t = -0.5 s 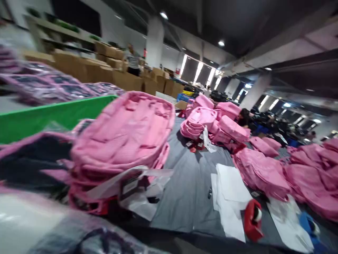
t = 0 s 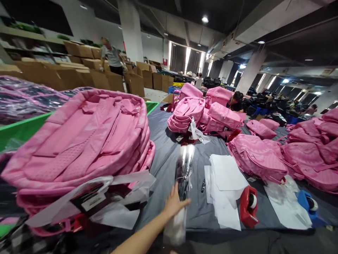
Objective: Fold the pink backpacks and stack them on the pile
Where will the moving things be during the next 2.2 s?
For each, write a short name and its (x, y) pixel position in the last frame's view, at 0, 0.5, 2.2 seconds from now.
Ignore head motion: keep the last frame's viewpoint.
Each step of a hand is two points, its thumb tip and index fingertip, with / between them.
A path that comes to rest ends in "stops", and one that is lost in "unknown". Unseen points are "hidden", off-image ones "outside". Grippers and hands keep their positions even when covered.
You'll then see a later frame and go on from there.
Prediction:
bundle of clear plastic bags: (181, 192) (183, 182) (190, 166)
white tie string: (183, 178) (185, 178) outside
left hand: (186, 202)/(176, 183) (175, 221)/(174, 196) outside

